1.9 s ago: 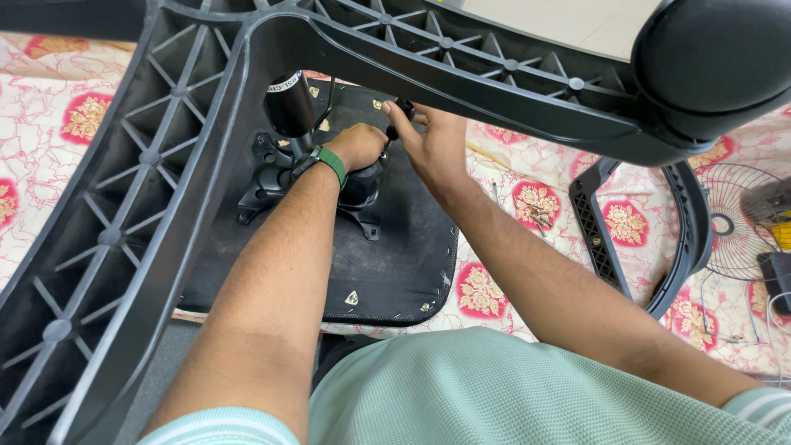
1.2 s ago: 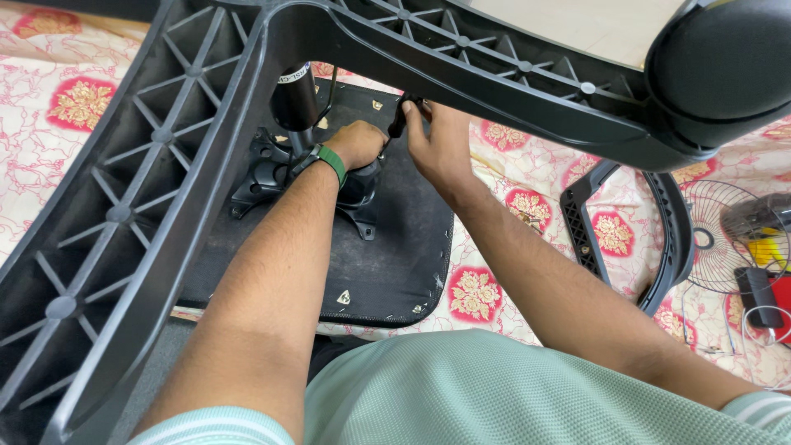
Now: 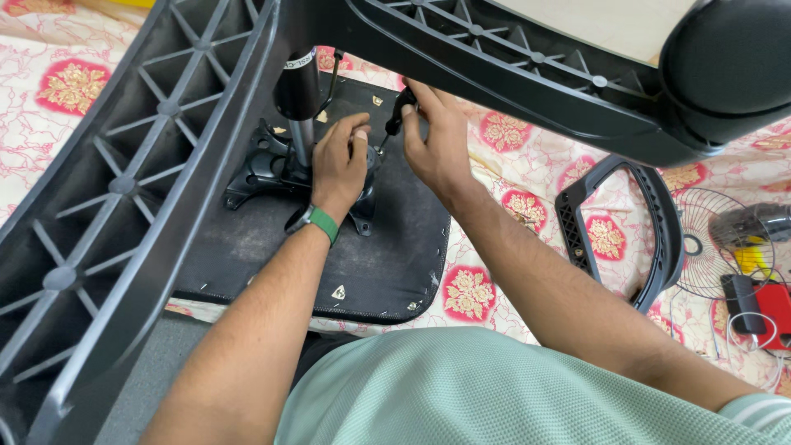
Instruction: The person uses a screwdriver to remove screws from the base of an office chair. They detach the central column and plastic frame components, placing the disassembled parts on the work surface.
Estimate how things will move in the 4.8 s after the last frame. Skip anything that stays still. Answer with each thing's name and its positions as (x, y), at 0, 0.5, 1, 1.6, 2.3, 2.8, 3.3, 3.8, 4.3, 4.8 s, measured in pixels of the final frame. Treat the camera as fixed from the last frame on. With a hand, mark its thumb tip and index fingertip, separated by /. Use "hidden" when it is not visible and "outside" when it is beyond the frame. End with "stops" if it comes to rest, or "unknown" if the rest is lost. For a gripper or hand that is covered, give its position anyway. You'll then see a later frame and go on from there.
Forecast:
left hand: (357, 132)/(363, 116) (315, 141)/(257, 118) (329, 127)/(328, 131) (325, 124)/(326, 130) (324, 124)/(324, 128) (324, 123)/(322, 125) (326, 123)/(326, 128) (327, 123)/(326, 125) (325, 124)/(326, 129) (326, 142)/(312, 123)
right hand: (406, 103)/(404, 71) (403, 97)/(395, 62) (401, 85)/(418, 73) (391, 76)/(407, 80) (393, 115)/(396, 80) (404, 127)/(399, 83) (396, 107)/(396, 90) (385, 122)/(387, 93) (403, 131)/(390, 77) (396, 95)/(410, 87)

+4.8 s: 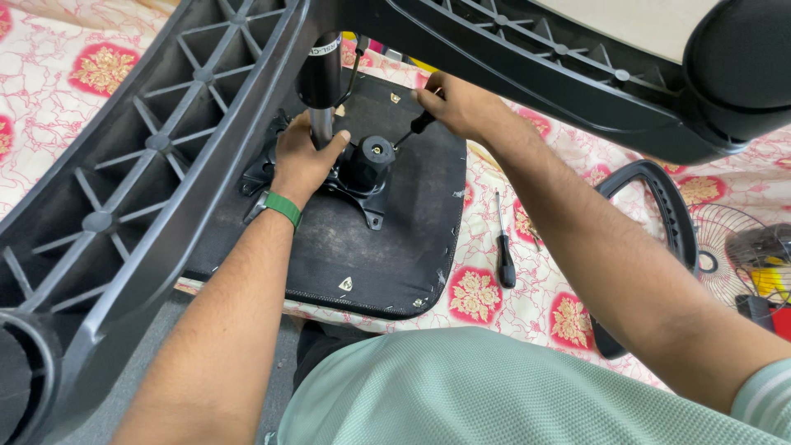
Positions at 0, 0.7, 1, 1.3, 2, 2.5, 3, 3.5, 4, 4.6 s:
left hand: (345, 137)/(332, 119) (331, 162)/(308, 141) (394, 139)/(394, 119) (406, 148)/(413, 124) (416, 144)/(412, 125) (411, 150)/(396, 133) (407, 146)/(400, 135) (406, 146)/(397, 138) (404, 145)/(397, 137) (407, 154)/(401, 139)
right hand: (415, 94)/(429, 87) (416, 83)/(425, 95) (426, 91)/(408, 74) (422, 85)/(419, 81) (412, 107)/(425, 94) (415, 107)/(419, 100) (418, 111)/(419, 117) (418, 100)/(426, 101) (417, 106)/(425, 102) (428, 101)/(430, 96)

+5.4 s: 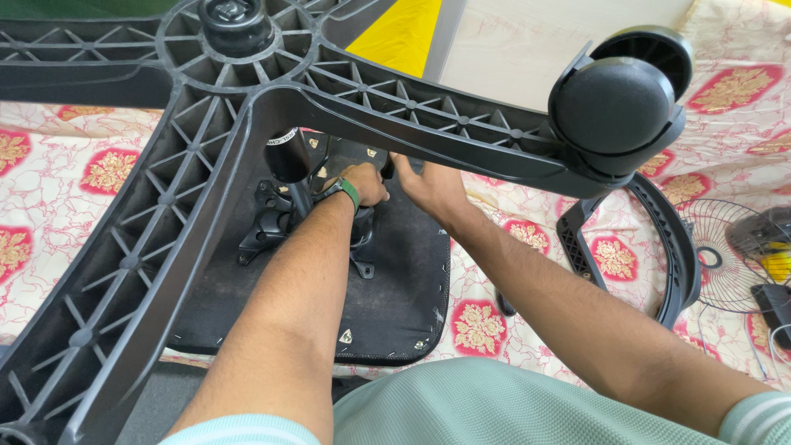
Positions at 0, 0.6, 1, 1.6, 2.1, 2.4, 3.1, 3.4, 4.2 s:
left hand: (386, 197)/(381, 183) (388, 194)/(381, 186) (387, 197)/(383, 184) (387, 194)/(380, 183) (389, 195)/(384, 183) (388, 198)/(383, 180) (388, 197)/(383, 185) (376, 189)/(383, 185) (375, 172)/(376, 173)
right hand: (395, 154)/(403, 147) (388, 154)/(405, 140) (400, 151)/(401, 143) (392, 148)/(401, 140) (393, 148)/(406, 138) (402, 144)/(406, 135) (397, 149)/(409, 137) (409, 142)/(411, 129) (397, 147)/(394, 130)

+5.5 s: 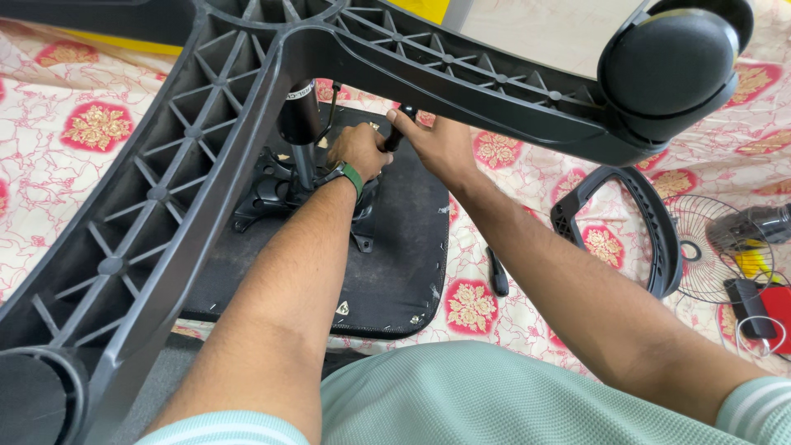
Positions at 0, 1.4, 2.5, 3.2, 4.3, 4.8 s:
left hand: (390, 160)/(388, 151) (390, 155)/(390, 149) (387, 146)/(395, 132) (394, 145)/(393, 131) (399, 150)/(393, 141) (397, 148)/(392, 141)
right hand: (395, 119)/(409, 107) (399, 121)/(407, 105) (430, 130)/(415, 113) (405, 119)/(405, 99) (396, 132)/(383, 115) (406, 141)/(425, 94)

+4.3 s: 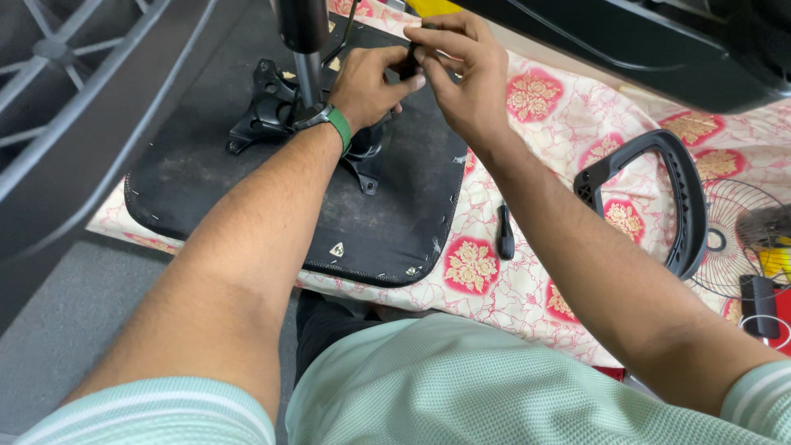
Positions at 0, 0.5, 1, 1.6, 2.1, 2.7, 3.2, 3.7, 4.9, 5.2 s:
black-handled screwdriver: (407, 67) (411, 56) (429, 58) (427, 52) (422, 48) (424, 50) (433, 56) (428, 58) stops
black star-shaped chair base with casters: (161, 25) (161, 25) outside outside outside stops
left hand: (422, 80)/(417, 68) (420, 77)/(416, 68) (436, 79)/(430, 68) (435, 77)/(430, 65) (432, 72)/(425, 60) (431, 71)/(426, 51) (426, 78)/(429, 48) (420, 58)/(418, 43) (286, 131)/(252, 93) (299, 140)/(252, 94)
right hand: (423, 54)/(412, 28) (434, 65)/(469, 7) (603, 54)/outside (564, 39)/(568, 4) (425, 43)/(448, 24) (441, 35)/outside (443, 30)/outside (441, 31)/outside (444, 38)/outside (447, 32)/outside

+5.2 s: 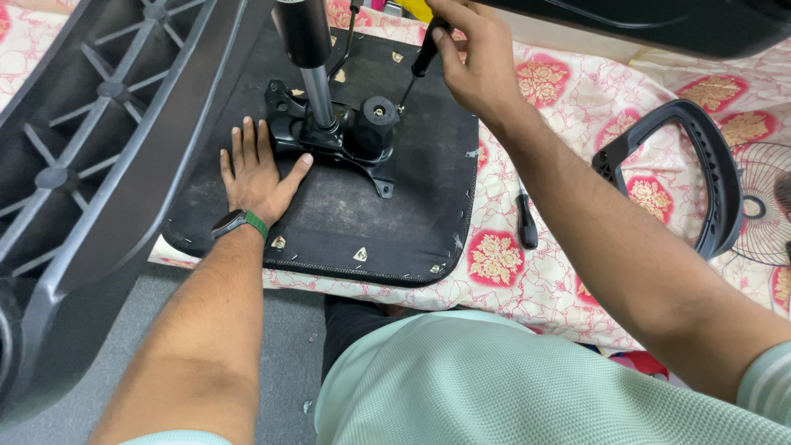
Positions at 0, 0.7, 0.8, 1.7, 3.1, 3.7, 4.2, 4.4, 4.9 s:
black-handled screwdriver: (420, 64) (424, 73) (426, 73) (424, 80) (425, 79) (425, 79) (426, 85) stops
left hand: (309, 160)/(260, 123) (330, 128)/(324, 125) (363, 116)/(358, 109) (392, 101)/(395, 108) (396, 102)/(395, 109) stops
right hand: (434, 31)/outside (423, 38)/(430, 16) (422, 41)/(433, 25) (429, 55)/(421, 17) (431, 72)/(434, 30) (427, 62)/(426, 28) (422, 58)/(429, 23) (436, 62)/(416, 24) (416, 51)/(431, 39)

